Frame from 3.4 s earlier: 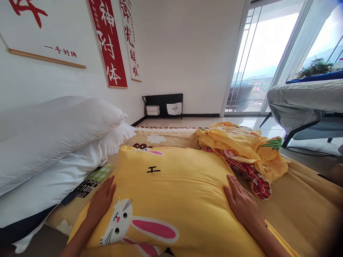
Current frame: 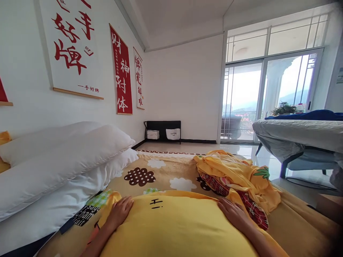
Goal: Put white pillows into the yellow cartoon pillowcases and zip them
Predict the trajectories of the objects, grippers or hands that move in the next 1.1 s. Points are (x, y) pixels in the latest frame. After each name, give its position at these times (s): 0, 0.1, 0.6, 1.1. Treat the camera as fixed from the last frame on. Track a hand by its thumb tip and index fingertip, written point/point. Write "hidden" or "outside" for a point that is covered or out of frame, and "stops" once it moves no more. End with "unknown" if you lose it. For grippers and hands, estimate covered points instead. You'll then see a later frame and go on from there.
pillow in yellow bunny pillowcase: (177, 227) (177, 225) (178, 224) (176, 218)
left hand: (132, 202)/(133, 198) (117, 209)/(116, 202) (103, 189)/(104, 197) unknown
right hand: (219, 203)/(214, 200) (230, 209)/(225, 203) unknown

